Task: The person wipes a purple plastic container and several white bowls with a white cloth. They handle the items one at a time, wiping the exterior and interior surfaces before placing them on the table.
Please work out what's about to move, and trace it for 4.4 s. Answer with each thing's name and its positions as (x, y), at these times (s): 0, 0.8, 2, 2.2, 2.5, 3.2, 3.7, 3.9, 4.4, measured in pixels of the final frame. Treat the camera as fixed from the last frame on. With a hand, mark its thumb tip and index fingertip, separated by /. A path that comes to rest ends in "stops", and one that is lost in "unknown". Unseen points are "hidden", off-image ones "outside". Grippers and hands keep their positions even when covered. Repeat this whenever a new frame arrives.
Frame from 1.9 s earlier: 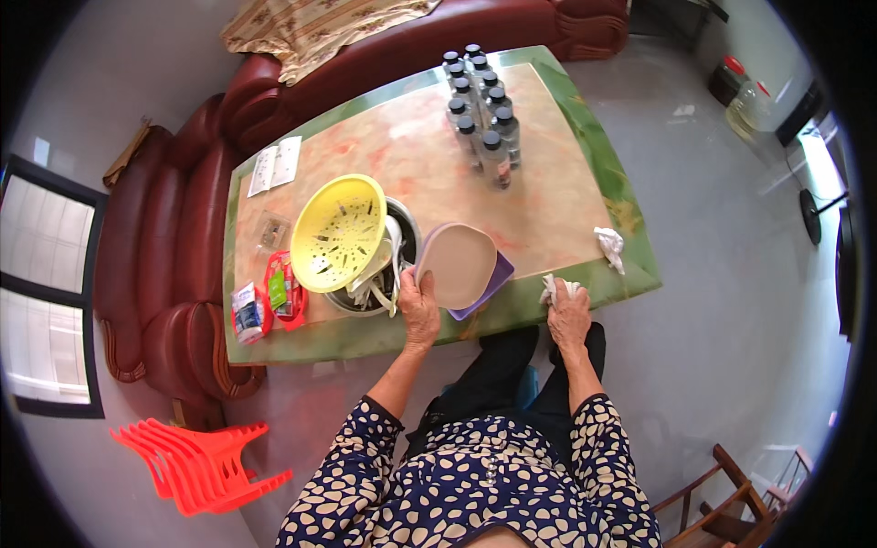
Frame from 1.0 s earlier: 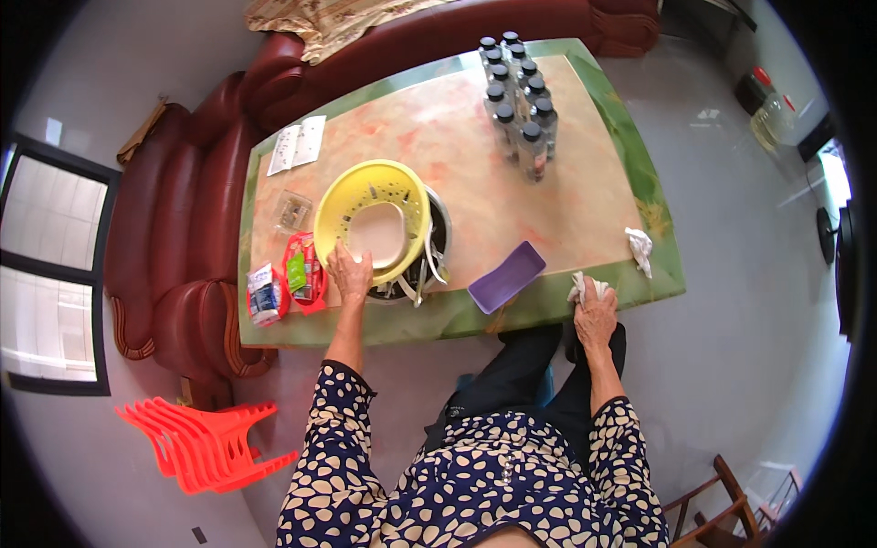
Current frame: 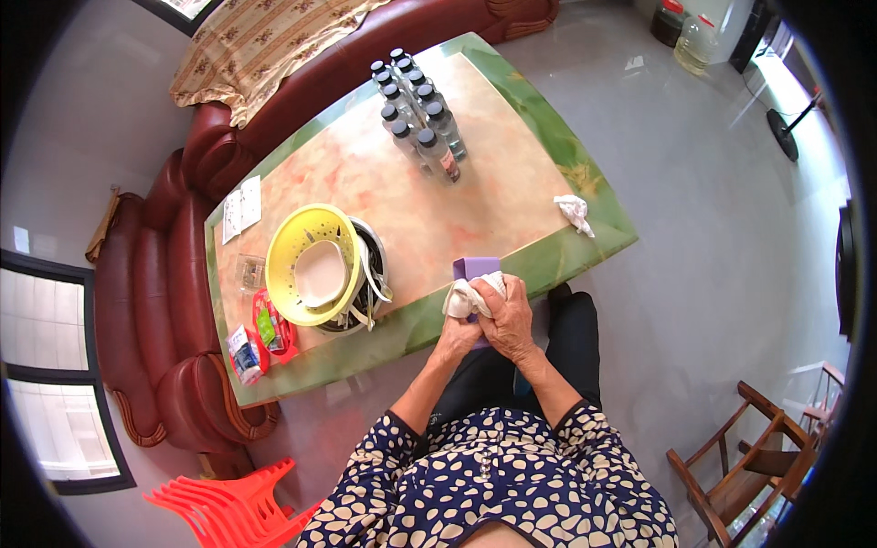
purple plastic container: (477, 281) (489, 365) (501, 355) (481, 326) (503, 359) (512, 381) (507, 367) (507, 361) (507, 359)
white wiping cloth: (471, 295) (485, 310) (487, 321) (481, 368) (489, 344) (544, 329) (522, 328) (518, 365) (546, 330)
left hand: (495, 318)/(484, 295) (470, 332)/(489, 324) (478, 360)/(472, 344) (479, 355)/(465, 336) (487, 356)/(484, 337) (512, 385)/(524, 334) (534, 379)/(498, 310) (528, 401)/(499, 319) (494, 347)/(511, 324)
right hand: (482, 308)/(477, 279) (493, 323)/(495, 298) (485, 342)/(484, 312) (484, 388)/(475, 366) (492, 353)/(491, 328) (541, 343)/(556, 318) (523, 354)/(511, 322) (519, 387)/(507, 365) (539, 343)/(536, 327)

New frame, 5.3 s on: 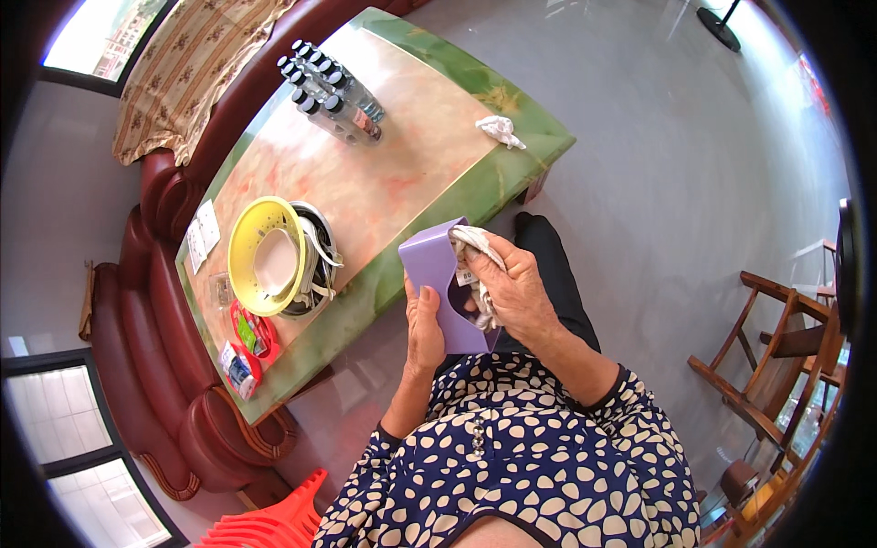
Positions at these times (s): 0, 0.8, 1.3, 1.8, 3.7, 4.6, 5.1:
purple plastic container: (441, 285) (436, 284) (433, 265) (478, 310) (464, 272) (445, 246) (483, 264)
white wiping cloth: (476, 263) (483, 326) (449, 309) (462, 244) hidden (454, 276) (470, 319)
left hand: (423, 285)/(435, 259) (406, 271)/(420, 250) (415, 269)/(407, 244) (440, 275)/(451, 252) (456, 279)/(444, 251) (428, 273)/(421, 250) (475, 281)/(467, 241)
right hand: (467, 254)/(454, 240) (504, 331)/(478, 328) (465, 326)/(450, 308) (467, 259)/(452, 234) (494, 335)/(479, 316) (455, 304)/(433, 257) (483, 348)/(485, 336)

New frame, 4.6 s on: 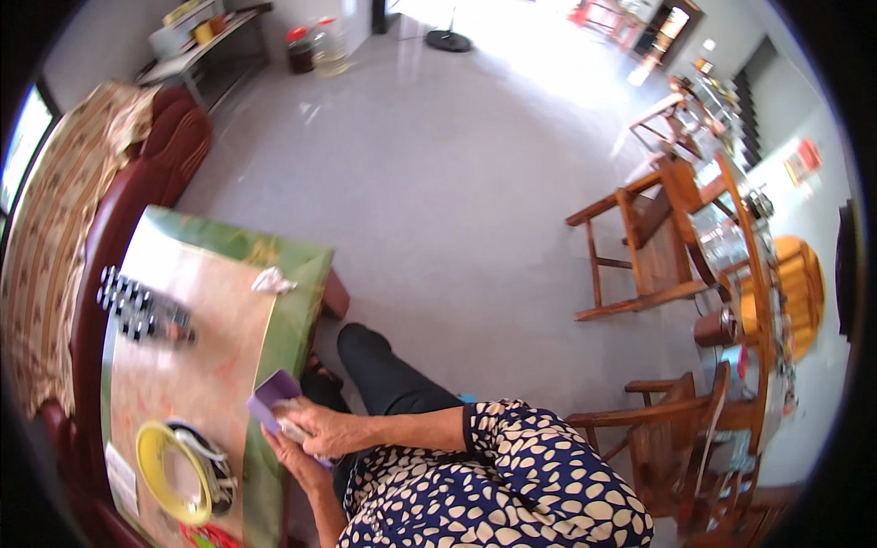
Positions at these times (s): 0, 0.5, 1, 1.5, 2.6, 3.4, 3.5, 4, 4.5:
purple plastic container: (277, 403) (302, 403) (284, 405) (283, 415) (293, 428) (311, 453) (282, 442) (345, 459) (352, 466)
white wiping cloth: (289, 423) (326, 446) (339, 447) (354, 449) (326, 455) (283, 425) (298, 451) (280, 440) (312, 443)
left hand: (277, 430)/(264, 415) (303, 419)/(281, 393) (284, 421)/(268, 402) (268, 425)/(269, 407) (297, 431)/(303, 412) (292, 431)/(313, 412) (283, 439)/(303, 417) (317, 441)/(309, 420) (328, 436)/(318, 422)
right hand: (304, 443)/(267, 419) (352, 460)/(349, 450) (318, 439)/(298, 421) (370, 442)/(348, 444) (338, 462)/(313, 463) (306, 444)/(285, 438) (322, 462)/(299, 460) (294, 444)/(270, 441) (329, 451)/(304, 446)

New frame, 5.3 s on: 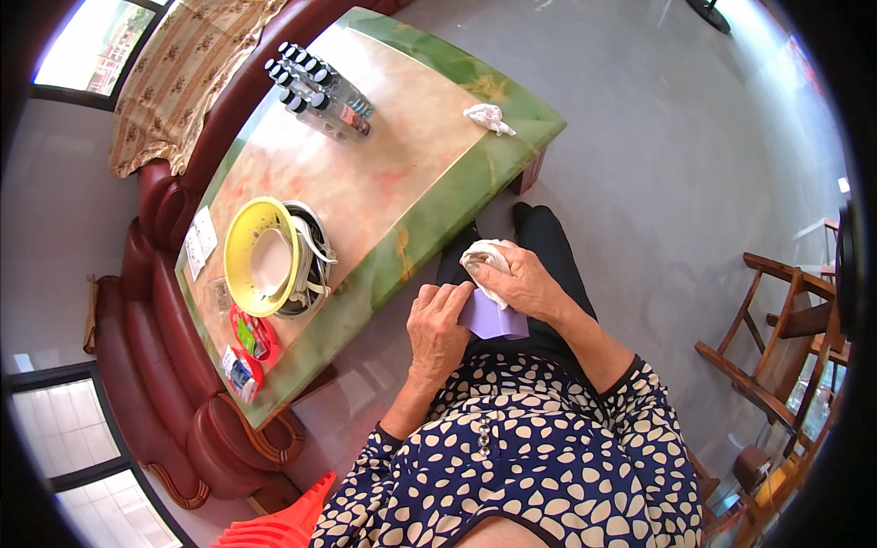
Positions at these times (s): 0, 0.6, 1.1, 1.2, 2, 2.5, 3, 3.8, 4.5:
purple plastic container: (491, 315) (470, 303) (453, 293) (451, 288) (428, 276) (430, 268) (434, 266) (429, 289) (443, 286)
white wiping cloth: (484, 262) (480, 289) (487, 256) (490, 254) (494, 292) (481, 291) (508, 262) (486, 283) (449, 298)
left hand: (458, 309)/(469, 285) (467, 308)/(467, 293) (448, 280)/(449, 269) (442, 269)/(444, 258) (420, 261)/(438, 253) (440, 263)/(457, 254) (441, 263)/(423, 248) (376, 282)/(425, 258) (411, 284)/(452, 271)
right hand: (476, 268)/(472, 257) (480, 312)/(471, 293) (481, 244)/(465, 247) (482, 247)/(468, 241) (492, 281)/(473, 277) (472, 310)/(469, 290) (493, 272)/(504, 245) (488, 298)/(483, 272) (468, 324)/(460, 308)

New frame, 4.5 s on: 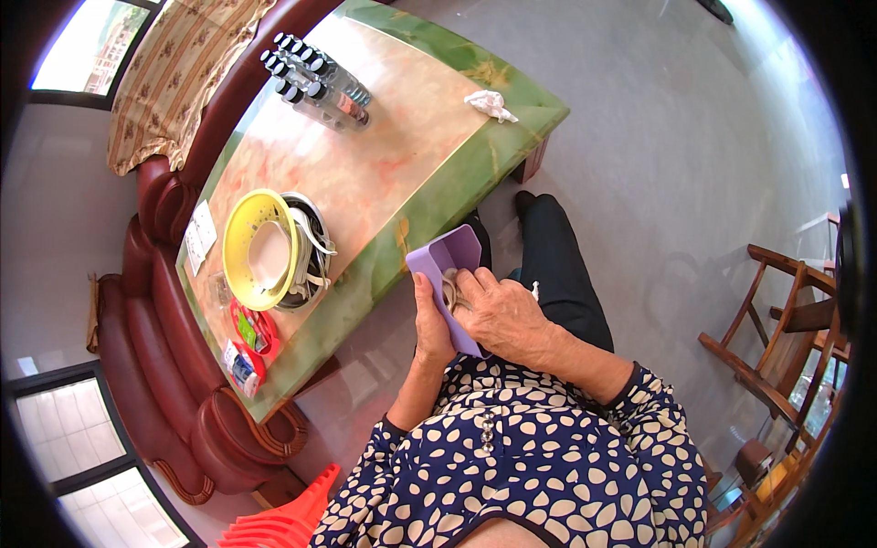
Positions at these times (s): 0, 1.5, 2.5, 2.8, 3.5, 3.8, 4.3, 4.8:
purple plastic container: (445, 277) (448, 276) (461, 287) (447, 282) (480, 312) (478, 305) (475, 293) (487, 300)
white wiping cloth: (451, 289) (465, 310) (495, 353) (500, 344) (482, 262) (478, 271) (490, 271) (504, 253)
left hand: (412, 275)/(454, 261) (421, 274)/(450, 261) (429, 270)/(452, 260) (411, 261)/(446, 255) (456, 273)/(470, 262) (495, 305)/(464, 261) (500, 315)/(463, 264) (500, 319)/(471, 271)
right hand: (471, 315)/(463, 299) (458, 295)/(444, 267) (482, 361)/(474, 350) (509, 363)/(481, 358) (494, 289)/(486, 263) (493, 306)/(484, 282) (503, 298)/(498, 276) (498, 275)/(497, 254)

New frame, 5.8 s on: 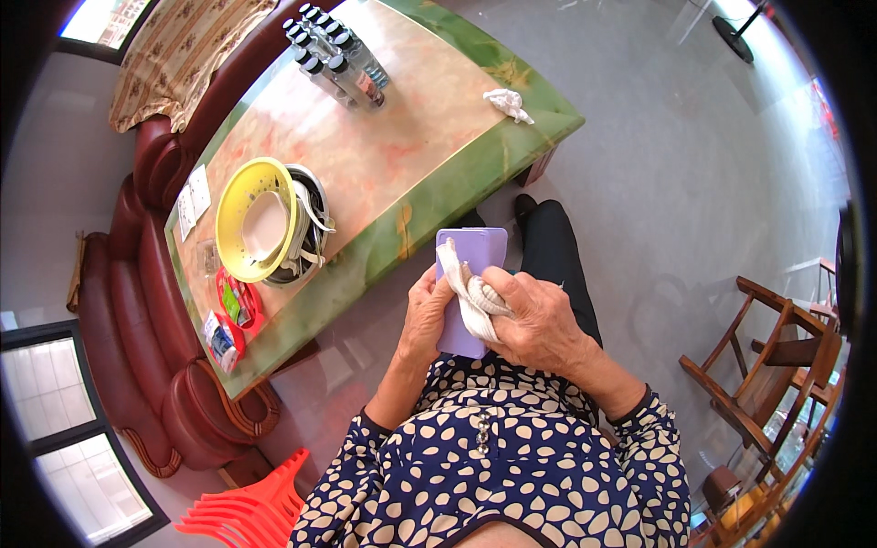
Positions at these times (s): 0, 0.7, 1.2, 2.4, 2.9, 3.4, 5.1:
purple plastic container: (470, 281) (454, 259) (474, 285) (435, 211) (399, 168) (394, 151) (375, 144)
white wiping cloth: (473, 295) (435, 298) (497, 230) (515, 290) (545, 273) (544, 267) (526, 235)
off-white square bowl: (265, 226) (265, 226) (265, 226) (265, 226) (265, 226) (265, 226) (385, 197)
left hand: (455, 271)/(465, 258) (422, 262)/(435, 252) (439, 259)/(454, 254) (442, 226)/(438, 214) (416, 184)/(420, 177) (407, 168)/(402, 144) (373, 224)/(373, 230)
right hand: (480, 323)/(486, 305) (466, 322)/(444, 302) (497, 245)/(496, 221) (510, 287)/(505, 281) (549, 250)/(534, 252) (547, 242)/(533, 248) (526, 227)/(522, 216)

